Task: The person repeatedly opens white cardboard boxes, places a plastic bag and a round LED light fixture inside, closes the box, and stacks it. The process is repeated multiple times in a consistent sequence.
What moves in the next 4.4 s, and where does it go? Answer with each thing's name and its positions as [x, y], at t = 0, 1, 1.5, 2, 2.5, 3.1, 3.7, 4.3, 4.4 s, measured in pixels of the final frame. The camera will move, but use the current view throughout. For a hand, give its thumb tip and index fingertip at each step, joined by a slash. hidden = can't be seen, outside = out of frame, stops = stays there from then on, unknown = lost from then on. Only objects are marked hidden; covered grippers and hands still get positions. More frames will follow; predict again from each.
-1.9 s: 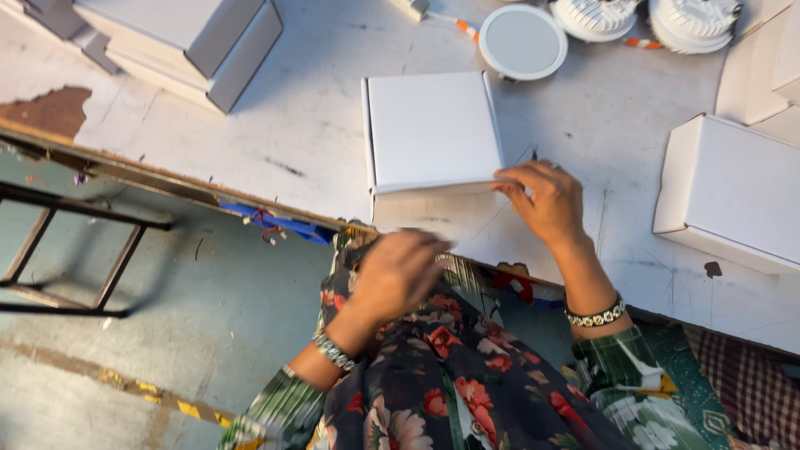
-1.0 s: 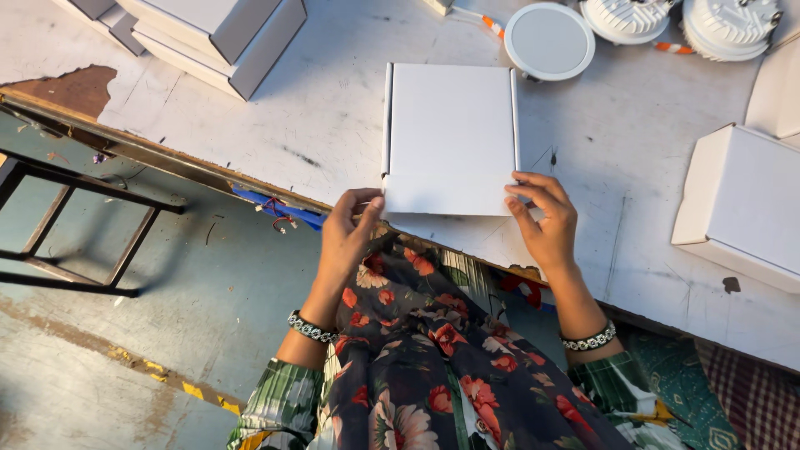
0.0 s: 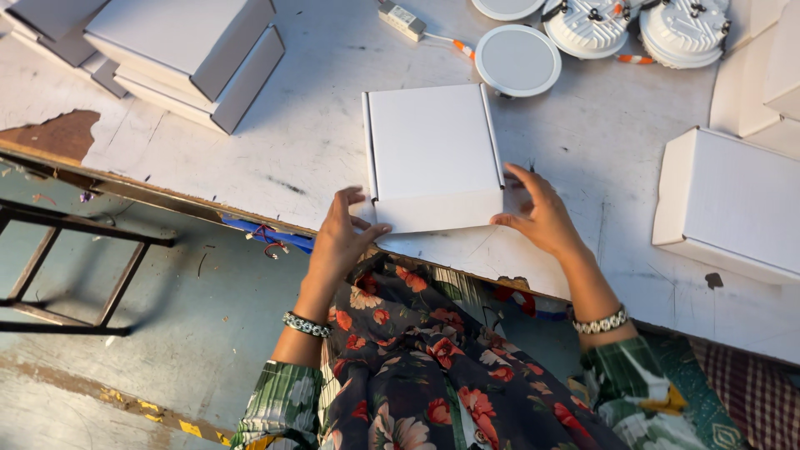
white cardboard box: [432, 153] [492, 163] [487, 138] [479, 131] [456, 126] [688, 103] outside [746, 182] [746, 182]
white cardboard box: [181, 35] [181, 35] [181, 35] [181, 35] [181, 35] [181, 35] [181, 35] [181, 35] [128, 8]
left hand: [390, 228]/[359, 191] [408, 223]/[396, 145] [406, 100]/[408, 79] [406, 90]/[410, 77] [417, 160]/[404, 108] [395, 179]/[372, 141] [383, 181]/[378, 171] [251, 93]/[194, 63] [230, 87]/[178, 52]
right hand: [493, 224]/[509, 168] [549, 198]/[555, 139] [559, 116]/[548, 91] [550, 102]/[544, 81] [515, 165]/[543, 122] [589, 210]/[648, 190] [718, 253]/[703, 245] [557, 265]/[579, 248] [558, 262]/[579, 250]

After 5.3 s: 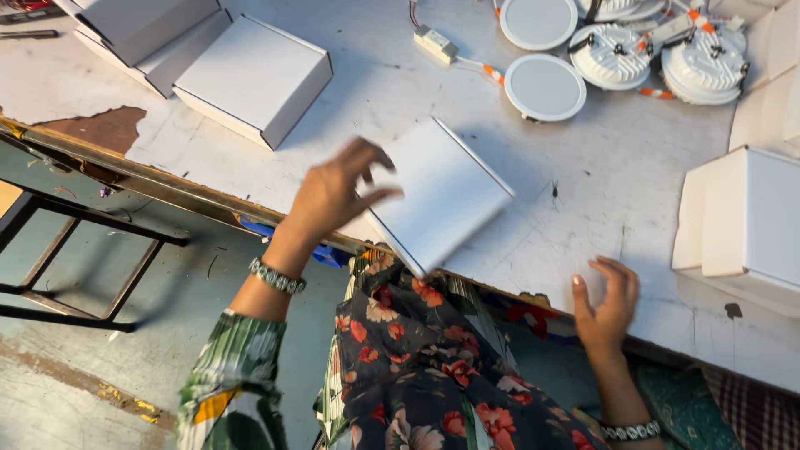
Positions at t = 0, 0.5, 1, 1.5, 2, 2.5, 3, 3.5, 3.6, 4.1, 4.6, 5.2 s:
white cardboard box: [431, 194] [477, 246] [441, 224] [451, 227] [435, 220] [413, 211] stops
round LED light fixture with driver: [545, 87] [545, 87] [545, 87] [545, 87] [545, 87] [545, 87] [545, 87] [545, 87] [545, 87] [545, 87] [545, 87] [521, 89]
clear plastic bag: hidden hidden hidden [445, 219] [445, 219] [429, 213] [403, 194] [408, 215] [408, 207] [479, 195] [475, 197] [456, 179]
left hand: [395, 198]/[381, 174] [410, 245]/[407, 231] [406, 238]/[380, 215] [446, 295]/[449, 253] [437, 284]/[431, 235] [423, 214]/[417, 200] [349, 186]/[353, 184] [421, 239]/[399, 201] [439, 228]/[415, 195] [396, 225]/[407, 203] [425, 245]/[434, 223] [445, 219]/[436, 193]
right hand: [573, 277]/[590, 262] [534, 269]/[545, 228] [497, 273]/[528, 218] [550, 179]/[595, 136] [574, 128]/[607, 113] [458, 227]/[470, 200] [452, 191]/[458, 189] [460, 201]/[462, 201] [447, 211]/[441, 201] [515, 207]/[520, 193] [551, 133]/[563, 128] [528, 108]/[553, 108]

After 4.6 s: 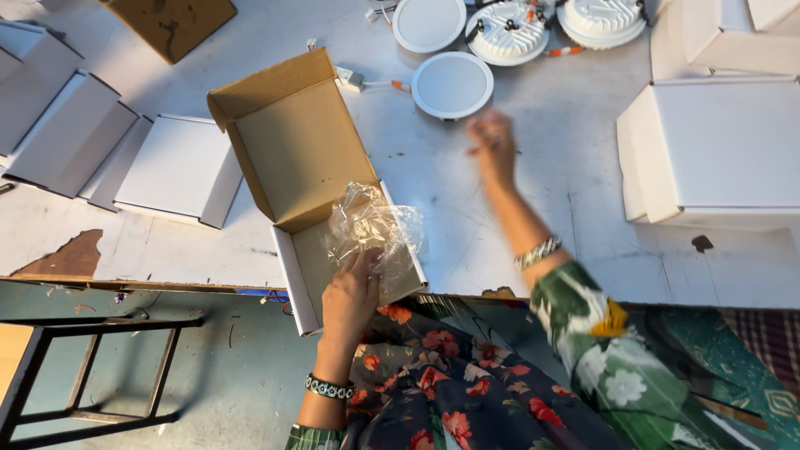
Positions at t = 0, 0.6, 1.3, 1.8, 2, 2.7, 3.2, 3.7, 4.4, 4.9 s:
white cardboard box: [348, 256] [348, 256] [348, 256] [348, 256] [348, 256] [348, 256] [348, 256] [348, 256] [348, 256] [349, 221]
round LED light fixture with driver: [452, 85] [431, 90] [458, 218] [405, 253] [433, 212] [426, 169] [480, 160] [566, 118] [542, 128] [375, 220]
clear plastic bag: [372, 228] [351, 216] [345, 200] [322, 178] [329, 180] [425, 160] [471, 146] [556, 143] [543, 156] [383, 226]
left hand: [374, 272]/[377, 248] [384, 242]/[371, 218] [360, 195]/[349, 172] [381, 168]/[376, 155] [401, 202]/[394, 169] [471, 231]/[484, 211] [429, 240]/[434, 231] [491, 235]/[496, 229] [382, 280]/[369, 247] [319, 263]/[297, 240]
right hand: [473, 124]/[487, 114] [451, 103]/[476, 95] [507, 216]/[512, 177] [440, 258]/[444, 225] [483, 211]/[493, 188] [494, 194]/[473, 187] [518, 181]/[514, 158] [590, 157]/[554, 139] [539, 168]/[595, 149] [401, 243]/[383, 216]

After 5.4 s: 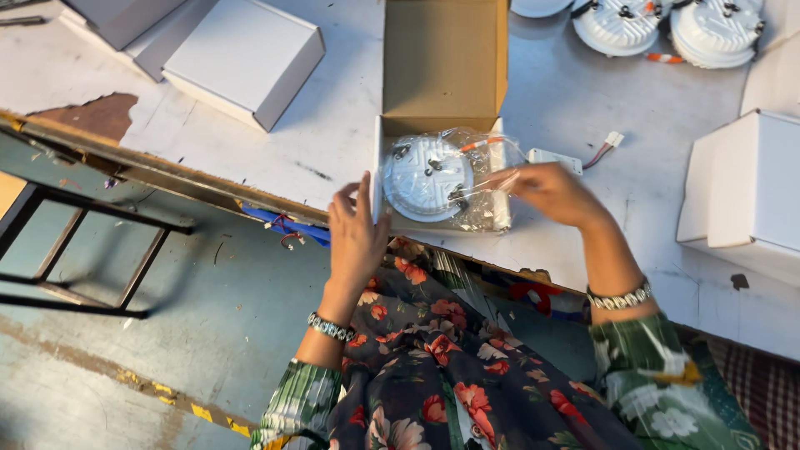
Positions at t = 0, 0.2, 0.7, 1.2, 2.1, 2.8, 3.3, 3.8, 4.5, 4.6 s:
clear plastic bag: [452, 179] [466, 180] [446, 188] [441, 184] [445, 170] [445, 170] [441, 177] [436, 178] [440, 177] [439, 171]
left hand: [387, 213]/[365, 173] [454, 224]/[449, 164] [481, 230]/[475, 216] [459, 253]/[468, 238] [400, 234]/[398, 212] [376, 205]/[385, 196] [396, 210]/[402, 204] [431, 221]/[426, 191] [460, 230]/[479, 214] [460, 229]/[471, 220]
right hand: [509, 191]/[495, 178] [589, 167]/[584, 163] [552, 118]/[600, 86] [463, 93]/[479, 54] [437, 214]/[436, 198] [465, 230]/[464, 225] [485, 196]/[481, 170] [451, 199]/[469, 152] [464, 143]/[468, 122] [480, 147]/[482, 125]

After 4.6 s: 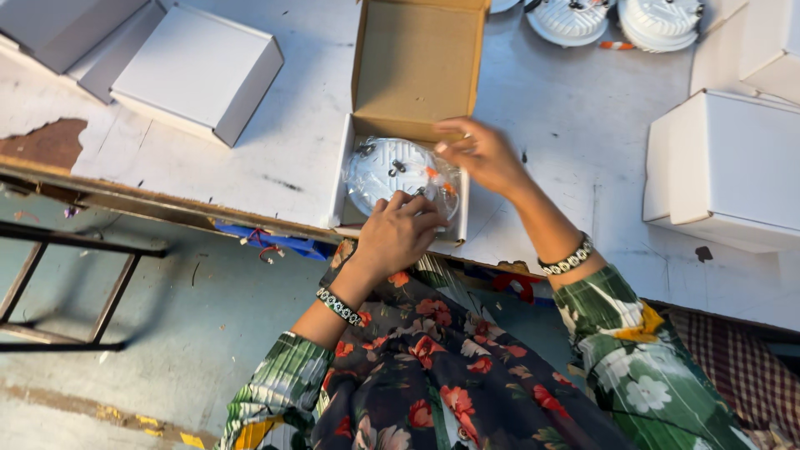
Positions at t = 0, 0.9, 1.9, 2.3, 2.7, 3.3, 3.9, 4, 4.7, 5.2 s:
white cardboard box: [402, 179] [388, 188] [396, 178] [394, 188] [385, 184] [374, 200] [389, 189] [392, 184] stops
round LED light fixture with driver: [392, 179] [385, 194] [385, 194] [385, 194] [385, 194] hidden hidden hidden hidden hidden
clear plastic bag: [405, 180] [396, 197] [396, 197] [396, 197] [396, 197] hidden hidden hidden hidden hidden
left hand: [432, 235]/[442, 225] [315, 109]/[323, 95] [337, 211]/[320, 197] [341, 238]/[324, 196] [376, 229]/[327, 195] [363, 259]/[337, 213] [345, 269]/[352, 236] [345, 265]/[352, 233] [343, 255]/[341, 250] [336, 258]/[336, 252]
right hand: [443, 153]/[444, 131] [468, 97]/[490, 50] [451, 215]/[451, 198] [460, 232]/[444, 225] [459, 198]/[454, 176] [464, 241]/[436, 219] [465, 241]/[449, 222] [463, 239]/[451, 219] [469, 219]/[466, 228] [468, 225]/[465, 222]

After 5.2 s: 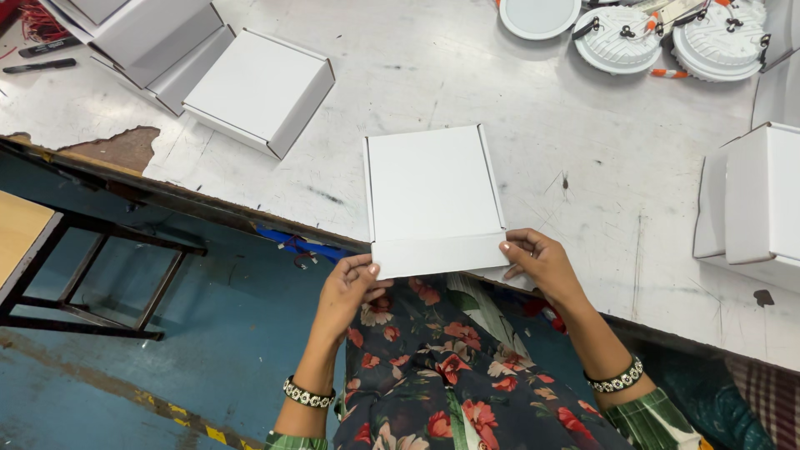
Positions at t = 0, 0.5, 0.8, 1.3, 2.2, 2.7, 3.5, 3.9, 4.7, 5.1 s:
white cardboard box: [432, 198] [427, 202] [441, 203] [440, 213] outside [735, 218] [735, 218] [735, 218] [735, 218] hidden
white cardboard box: [259, 91] [259, 91] [259, 91] [259, 91] [259, 91] [259, 91] [338, 154] [409, 123] [423, 220] [415, 244]
left hand: [374, 268]/[373, 261] [374, 269]/[372, 258] [385, 276]/[361, 229] [366, 257]/[346, 222] [446, 285]/[444, 253] [302, 170]/[286, 154] [301, 192]/[278, 186] [390, 249]/[388, 232] [394, 276]/[390, 271] [395, 280]/[390, 257]
right hand: [506, 247]/[503, 243] [499, 249]/[498, 243] [499, 261]/[510, 210] [471, 300]/[476, 267] [735, 276]/[796, 261] unknown

